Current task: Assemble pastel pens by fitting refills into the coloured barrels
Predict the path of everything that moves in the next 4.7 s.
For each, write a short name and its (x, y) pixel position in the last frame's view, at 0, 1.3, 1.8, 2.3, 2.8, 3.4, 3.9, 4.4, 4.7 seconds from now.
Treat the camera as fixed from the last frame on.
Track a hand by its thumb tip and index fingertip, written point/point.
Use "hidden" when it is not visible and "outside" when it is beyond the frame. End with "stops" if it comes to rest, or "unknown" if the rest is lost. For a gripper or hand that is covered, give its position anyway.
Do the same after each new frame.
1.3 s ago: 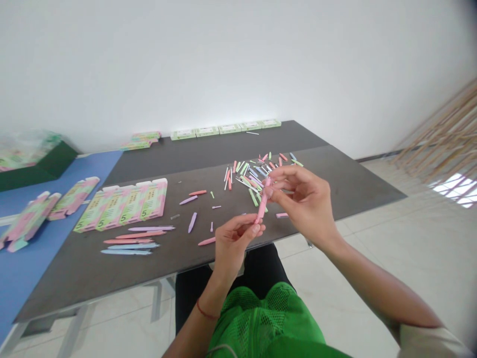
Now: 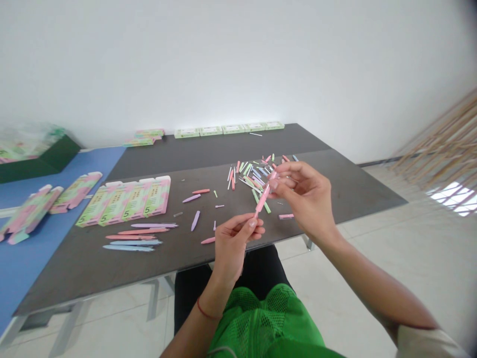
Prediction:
pink pen barrel: (264, 197) (251, 208) (247, 212) (251, 211) (248, 212) (249, 203) (253, 203) (251, 202) (247, 202)
left hand: (258, 220)/(257, 216) (254, 217)/(256, 218) (250, 218)/(252, 215) (252, 218)/(257, 208) (248, 220)/(250, 213) (244, 218)/(238, 205) (253, 222)/(249, 215) (253, 223)/(253, 218) (249, 221)/(251, 217)
right hand: (270, 183)/(277, 173) (251, 202)/(254, 198) (246, 204)/(250, 201) (246, 205)/(251, 201) (246, 206)/(250, 202) (260, 196)/(265, 191) (262, 195)/(262, 187) (255, 191)/(252, 181) (251, 191)/(248, 183)

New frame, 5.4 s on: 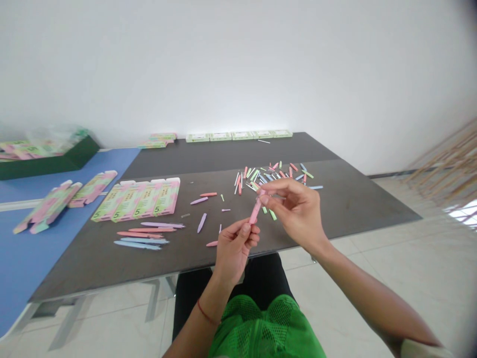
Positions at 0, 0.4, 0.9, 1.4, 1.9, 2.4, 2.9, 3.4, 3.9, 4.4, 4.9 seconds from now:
pink pen barrel: (257, 207) (261, 203) (262, 196) (276, 199) (283, 191) (313, 207) (314, 214) (318, 217) (314, 213) (285, 231) (294, 222)
small pink pen plunger: hidden hidden (243, 214) (260, 232) (260, 228) (260, 225) (261, 222) (261, 222) (261, 222) (262, 221) (274, 223)
left hand: (254, 226)/(255, 222) (256, 226)/(257, 223) (249, 214)/(249, 218) (259, 234)/(260, 234) (275, 242)/(278, 233) (281, 239)/(282, 238) (288, 256)/(288, 252) (285, 254)/(280, 258) (285, 253)/(282, 257) (260, 223)/(260, 224) (272, 226)/(273, 226)
right hand: (261, 198)/(262, 191) (269, 190)/(272, 181) (267, 185)/(271, 180) (281, 196)/(281, 192) (291, 187)/(291, 185) (314, 197)/(317, 198) (317, 203)/(318, 204) (324, 219)/(310, 214) (320, 217)/(311, 214) (283, 233)/(281, 234) (283, 226)/(283, 227)

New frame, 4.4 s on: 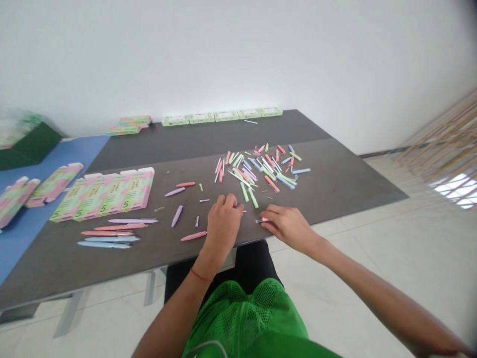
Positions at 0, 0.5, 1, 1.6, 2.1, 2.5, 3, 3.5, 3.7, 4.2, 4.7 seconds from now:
pink pen barrel: (266, 220) (273, 212) (264, 218) (246, 230) (244, 244) (223, 247) (220, 252) (218, 255) (217, 254) (206, 262) (202, 268)
small pink pen plunger: (243, 211) (251, 214) (240, 236) (218, 268) (201, 270) (187, 272) (181, 271) (184, 273) (186, 271) (171, 278) hidden
small metal spring: (258, 222) (261, 219) (250, 231) (225, 251) (214, 258) (194, 262) (186, 269) (187, 271) (189, 270) (176, 274) hidden
left hand: (241, 212)/(241, 213) (249, 217)/(250, 217) (242, 238)/(243, 238) (218, 276)/(224, 273) (209, 293)/(213, 293) (184, 279)/(191, 273) (174, 283)/(178, 280) (184, 278)/(179, 268) (186, 274)/(184, 268) (163, 285)/(159, 282) (184, 292)/(189, 281)
right hand: (263, 222)/(262, 223) (261, 216)/(262, 217) (252, 223)/(253, 225) (227, 241)/(235, 244) (222, 259)/(225, 251) (202, 258)/(204, 256) (197, 265)/(199, 261) (192, 271)/(195, 266) (190, 274)/(198, 270) (212, 262)/(187, 254) (202, 278)/(197, 263)

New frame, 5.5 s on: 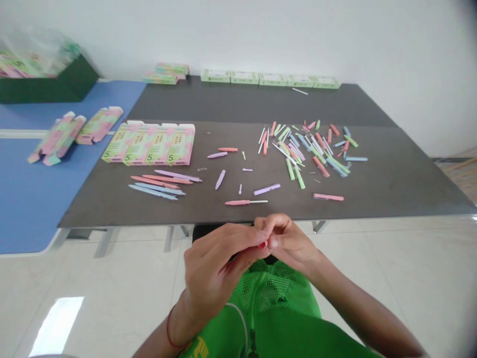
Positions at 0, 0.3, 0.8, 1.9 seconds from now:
left hand: (265, 250)/(268, 241) (264, 254)/(265, 245) (257, 248)/(255, 240) (267, 255)/(285, 245)
right hand: (270, 245)/(267, 237) (264, 237)/(255, 230) (259, 225)/(251, 227) (244, 233)/(245, 230)

